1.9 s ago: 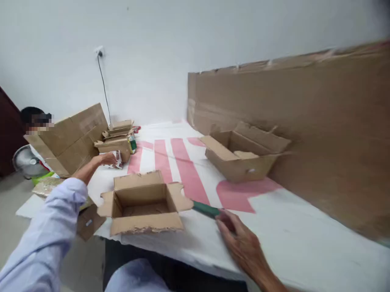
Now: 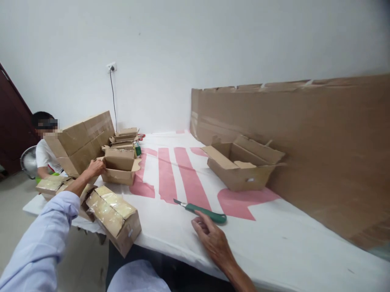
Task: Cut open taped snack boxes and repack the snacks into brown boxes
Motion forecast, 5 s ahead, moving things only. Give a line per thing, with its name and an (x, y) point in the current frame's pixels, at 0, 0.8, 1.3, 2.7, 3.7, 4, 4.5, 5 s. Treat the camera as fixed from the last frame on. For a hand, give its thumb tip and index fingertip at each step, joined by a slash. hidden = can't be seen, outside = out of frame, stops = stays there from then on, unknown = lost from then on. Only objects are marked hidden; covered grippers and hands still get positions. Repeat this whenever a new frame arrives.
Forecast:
empty brown cardboard box: (135, 193) (111, 171) stops
green utility knife: (204, 213) (204, 213) (191, 212) (156, 203) (220, 227) (233, 242) (233, 242) hidden
taped brown cardboard box: (114, 217) (130, 230) (141, 229) (154, 225) (155, 225) (158, 229) (158, 227) (160, 225)
right hand: (193, 220)/(192, 214) (145, 252)/(153, 212) (205, 218)/(201, 216) (168, 203)/(175, 208) (223, 231)/(220, 225) (191, 220)/(186, 211) (176, 220)/(169, 207) (194, 205)/(182, 199)

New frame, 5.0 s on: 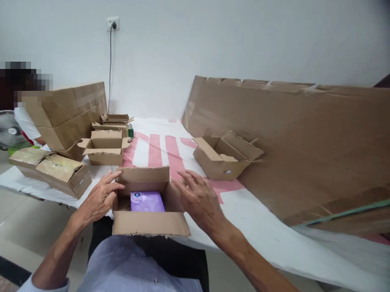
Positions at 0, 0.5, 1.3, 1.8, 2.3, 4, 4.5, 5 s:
taped brown cardboard box: (148, 204) (149, 204) (148, 206) (146, 198) (152, 206) (157, 194) stops
purple tissue pack: (147, 202) (144, 200) (134, 201) (136, 200) (139, 198) (141, 159) (136, 150) (133, 147)
left hand: (115, 194)/(126, 188) (125, 224)/(122, 182) (126, 225)/(125, 181) (122, 211)/(121, 180) (140, 225)/(146, 188) (129, 168)/(122, 140) (125, 162)/(120, 140) (128, 161)/(128, 142)
right hand: (182, 187)/(171, 181) (162, 198)/(163, 204) (148, 205)/(152, 195) unknown

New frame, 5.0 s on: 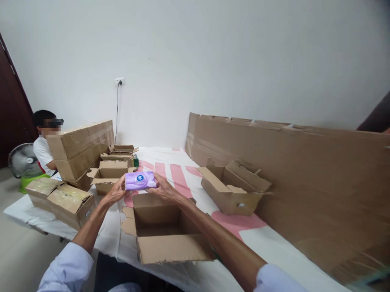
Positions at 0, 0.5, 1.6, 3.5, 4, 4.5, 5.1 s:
empty brown cardboard box: (110, 177) (110, 177) (114, 172) (124, 163) stops
purple tissue pack: (140, 180) (140, 180) (172, 165) (146, 173) (115, 179) (117, 179) (120, 180)
left hand: (136, 192)/(136, 173) (135, 192)/(136, 174) (122, 186)/(114, 170) (138, 182)/(143, 166) (112, 183)/(114, 174) unknown
right hand: (147, 189)/(145, 179) (147, 189)/(145, 178) (171, 173)/(180, 165) (150, 179)/(152, 169) (181, 207)/(178, 196) (189, 205)/(179, 202) (186, 211)/(180, 205)

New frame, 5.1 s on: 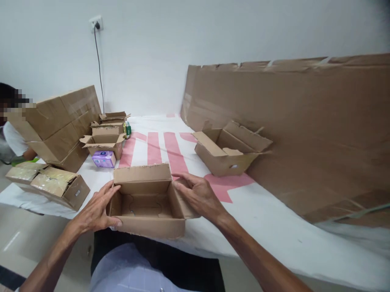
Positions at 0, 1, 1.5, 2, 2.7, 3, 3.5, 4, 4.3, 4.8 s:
green utility knife: (212, 216) (212, 216) (212, 216) (212, 216) (194, 200) (198, 203) (199, 205) (159, 189) (171, 187) (146, 190)
taped brown cardboard box: (148, 203) (97, 161) (97, 160) (99, 160) (86, 169) stops
taped brown cardboard box: (60, 187) (60, 187) (60, 187) (60, 187) (71, 195) (107, 204) (115, 205) (126, 200) (133, 201) (133, 205)
right hand: (175, 182)/(169, 176) (111, 187)/(114, 164) (110, 179)/(110, 162) unknown

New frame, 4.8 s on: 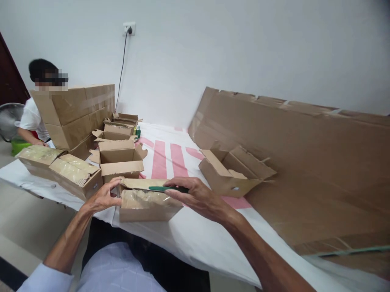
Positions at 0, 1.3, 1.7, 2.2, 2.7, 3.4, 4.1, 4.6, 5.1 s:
green utility knife: (165, 189) (180, 179) (203, 181) (213, 203) (229, 224) stops
taped brown cardboard box: (148, 200) (153, 199) (154, 199) (153, 197) (153, 198) (148, 198) (151, 197) (154, 201) (157, 205)
left hand: (126, 202)/(130, 183) (125, 198)/(131, 184) (124, 194)/(131, 184) (125, 194)/(129, 179) (124, 209)/(126, 170) (122, 198)/(124, 172) (118, 193)/(129, 179) (121, 194)/(131, 181) (129, 198)/(130, 166)
right hand: (166, 189)/(164, 192) (177, 181)/(180, 185) (189, 181)/(191, 184) (211, 206)/(206, 201) (174, 202)/(174, 188) (167, 194)/(165, 187) (174, 189)/(165, 187) (160, 205)/(160, 200) (164, 183)/(157, 177)

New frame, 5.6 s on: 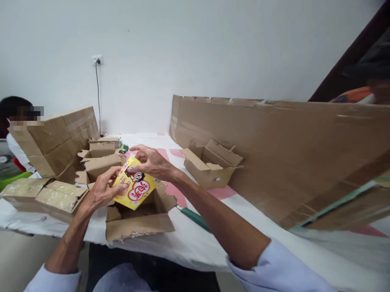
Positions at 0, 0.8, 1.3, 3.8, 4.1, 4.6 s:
taped brown cardboard box: (99, 169) (99, 169) (99, 169) (104, 164) (106, 160) (107, 156)
yellow snack box: (134, 184) (121, 165) (123, 165) (163, 134) (161, 134) (157, 139)
left hand: (129, 185)/(128, 170) (117, 177)/(114, 175) (118, 177)/(116, 174) (113, 182)/(102, 177) (116, 178)/(102, 177) (117, 174)/(104, 173)
right hand: (129, 168)/(128, 152) (134, 162)/(135, 159) (137, 164)/(135, 161) (170, 144)/(171, 138) (168, 144)/(169, 138) (164, 148)/(166, 143)

